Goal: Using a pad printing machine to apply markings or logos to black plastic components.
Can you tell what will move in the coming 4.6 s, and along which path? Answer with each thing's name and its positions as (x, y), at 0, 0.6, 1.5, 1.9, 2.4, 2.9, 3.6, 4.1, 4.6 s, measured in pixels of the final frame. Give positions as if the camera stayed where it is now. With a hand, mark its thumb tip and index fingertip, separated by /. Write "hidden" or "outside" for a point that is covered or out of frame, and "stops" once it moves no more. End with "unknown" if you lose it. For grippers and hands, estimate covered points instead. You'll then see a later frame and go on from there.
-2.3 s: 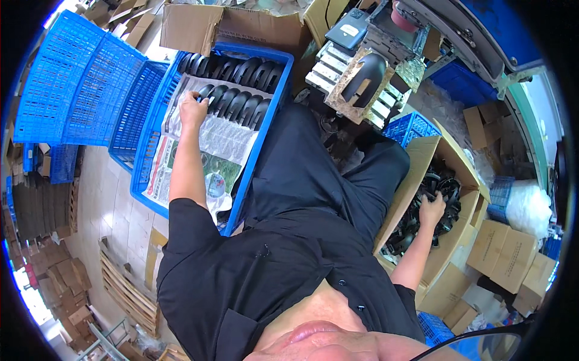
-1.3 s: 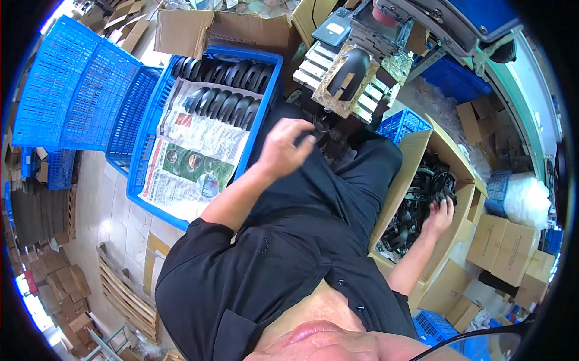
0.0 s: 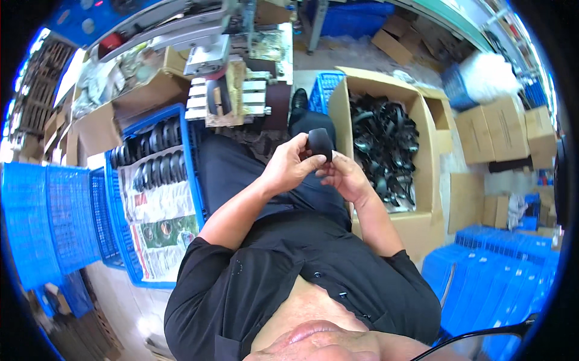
black plastic mouse shell: (218, 94) (216, 79) (139, 168) (133, 176) (132, 185) stops
black plastic mouse shell: (319, 144) (277, 103) (215, 90) (215, 90) (215, 90) (215, 90) (215, 90) (214, 80) (167, 137)
black plastic mouse shell: hidden hidden hidden hidden (385, 147) (305, 150) (278, 159) (267, 98) (218, 86)
left hand: (321, 159)/(319, 147) (234, 86)/(211, 82) (147, 171)/(138, 172) (136, 178)/(128, 179) (181, 169)/(178, 170) (290, 161)/(275, 135) (263, 154)/(258, 144) (229, 87)/(207, 85) (182, 144)/(168, 148)
right hand: (331, 153)/(321, 155) (288, 114)/(286, 110) (317, 99)/(323, 79) (371, 156)/(380, 143) (384, 146)/(387, 142) (330, 141)/(324, 137) (298, 164)/(295, 157) (278, 111)/(280, 105) (228, 88)/(231, 71)

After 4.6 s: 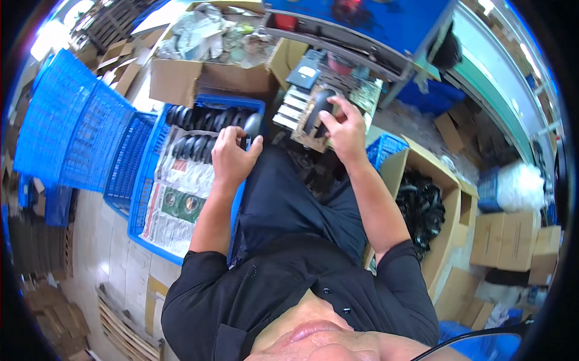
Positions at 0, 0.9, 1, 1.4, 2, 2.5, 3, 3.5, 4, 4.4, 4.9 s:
black plastic mouse shell: (252, 127) (172, 143) (174, 142) (172, 148) (172, 148) (172, 148) (172, 148) (172, 148) (172, 148) (172, 148) hidden
black plastic mouse shell: (320, 110) (317, 113) (317, 113) (317, 113) (317, 113) (317, 113) (321, 110) (269, 115) (171, 145) stops
black plastic mouse shell: hidden hidden hidden hidden (362, 180) (351, 177) (365, 170) (321, 110) stops
left hand: (258, 140)/(242, 136) (175, 148)/(165, 145) (175, 145)/(167, 142) (207, 158)/(203, 158) (338, 191)/(340, 170) (339, 192)/(333, 186) (329, 123)/(314, 108) (277, 128)/(261, 122) (178, 152)/(169, 151) (168, 146)/(162, 142) (177, 145)/(158, 149)
right hand: (322, 115)/(329, 101) (385, 216)/(390, 209) (387, 216)/(389, 210) (392, 217)/(395, 214) (380, 186)/(379, 174) (354, 188)/(357, 172) (372, 175)/(378, 162) (327, 110)/(338, 98) (402, 174)/(411, 166) (397, 221)/(406, 216) (391, 220)/(395, 218)

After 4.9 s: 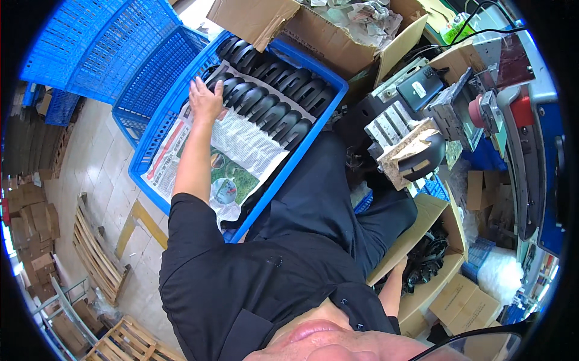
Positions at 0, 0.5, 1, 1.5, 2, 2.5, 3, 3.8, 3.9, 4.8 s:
black plastic mouse shell: (422, 156) (422, 156) (422, 156) (422, 156) (425, 147) (293, 120) (272, 160) hidden hidden hidden
black plastic mouse shell: hidden hidden (426, 251) (440, 222) (435, 199) (421, 152) stops
left hand: (221, 82)/(195, 77) (231, 83)/(207, 76) (281, 97)/(265, 77) (420, 174)/(415, 148) (425, 161)/(419, 141) (300, 132)/(281, 124) (270, 173)/(262, 160) (282, 144)/(275, 136) (309, 153)/(306, 144) (394, 205)/(394, 193)
right hand: (395, 248)/(398, 247) (396, 255)/(396, 253) (420, 254)/(421, 250) (433, 230)/(437, 222) (436, 203)/(443, 193) (418, 161)/(429, 149) (412, 249)/(424, 248) (414, 271)/(427, 269) (420, 274)/(432, 273) (376, 238)/(380, 231)

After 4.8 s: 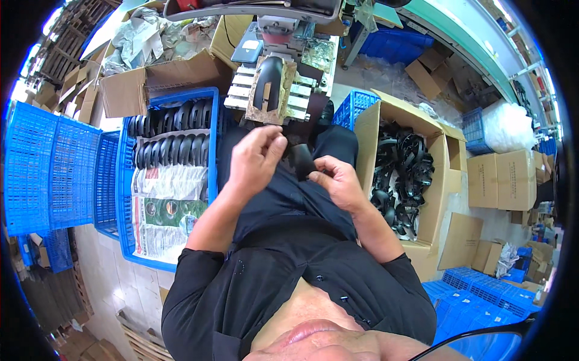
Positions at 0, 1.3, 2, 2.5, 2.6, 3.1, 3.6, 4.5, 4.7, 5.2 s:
black plastic mouse shell: (268, 83) (212, 114) (194, 181) (198, 179) (198, 178) (195, 183) stops
black plastic mouse shell: (302, 161) (269, 80) (271, 83) (271, 83) (271, 83) (271, 83) (271, 83) (271, 83) (271, 73) (216, 113)
black plastic mouse shell: hidden hidden hidden hidden hidden hidden hidden (317, 146) (317, 120) (269, 82)
left hand: (283, 138)/(279, 129) (223, 124)/(205, 122) (199, 190)/(188, 185) (192, 183)/(185, 181) (193, 180)/(187, 178) (240, 179)/(236, 178) (290, 185)/(286, 181) (295, 116)/(278, 99) (282, 83)/(260, 74) (223, 121)/(206, 122)
right hand: (310, 177)/(310, 169) (273, 83)/(287, 62) (386, 180)/(395, 168) (379, 203)/(386, 189) (381, 202)/(387, 192) (399, 202)/(400, 198) (429, 185)/(434, 176) (326, 160)/(326, 154) (325, 128)/(322, 121) (273, 87)/(278, 69)

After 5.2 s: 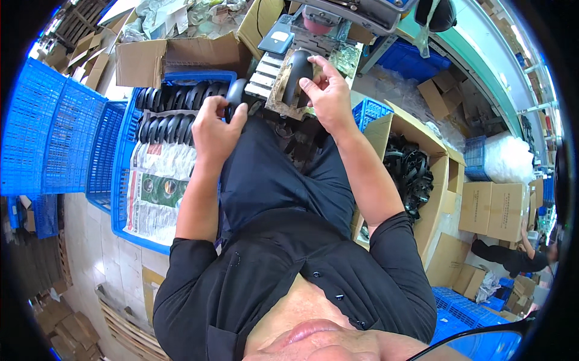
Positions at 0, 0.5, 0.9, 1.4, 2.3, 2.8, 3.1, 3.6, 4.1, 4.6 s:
black plastic mouse shell: (236, 97) (192, 119) (210, 125) (212, 133) (212, 133) (212, 133) (212, 133) hidden hidden hidden
black plastic mouse shell: (298, 76) (293, 76) (293, 79) (293, 79) (293, 79) (293, 79) (293, 79) (270, 69) (188, 121) (201, 123)
black plastic mouse shell: hidden hidden hidden hidden (401, 191) (325, 148) (337, 139) (319, 83) (294, 77) (294, 77)
left hand: (243, 107)/(225, 105) (197, 122)/(188, 127) (214, 130)/(205, 129) (238, 147)/(235, 146) (309, 171)/(306, 162) (323, 161)/(317, 163) (320, 131)/(312, 119) (278, 81)/(258, 77) (194, 127)/(183, 128) (206, 129)/(197, 126)
right hand: (299, 81)/(306, 65) (301, 81)/(303, 65) (319, 106)/(327, 86) (389, 203)/(408, 198) (411, 176)/(414, 159) (332, 148)/(335, 127) (340, 145)/(348, 129) (318, 84)/(325, 70) (347, 112)/(359, 101) (384, 216)/(399, 209)

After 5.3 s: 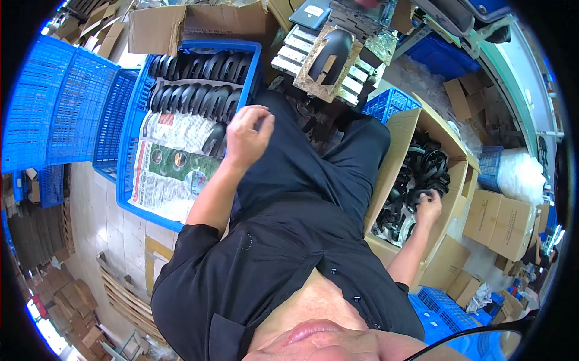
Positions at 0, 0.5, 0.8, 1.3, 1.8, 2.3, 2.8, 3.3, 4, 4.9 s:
black plastic mouse shell: (331, 56) (331, 56) (331, 56) (331, 56) (310, 45) (210, 86) (203, 95) (205, 99) (205, 99) hidden
black plastic mouse shell: (423, 195) (342, 161) (330, 178) (360, 147) (359, 83) (329, 57) stops
black plastic mouse shell: hidden hidden hidden hidden hidden hidden hidden hidden (363, 155) (354, 147)
left hand: (270, 117)/(267, 115) (342, 170)/(343, 154) (334, 163)/(331, 168) (327, 97)/(317, 79) (317, 58)/(297, 48) (217, 94)/(204, 95) (208, 100)/(198, 96) (249, 115)/(246, 113) (345, 159)/(342, 134) (328, 95)/(314, 78)
right hand: (424, 194)/(431, 189) (357, 166)/(359, 150) (337, 181)/(338, 172) (363, 159)/(370, 150) (362, 88)/(370, 79) (350, 79)/(360, 67) (403, 187)/(416, 181) (406, 194)/(411, 191) (384, 167)/(389, 152) (358, 160)/(359, 156)

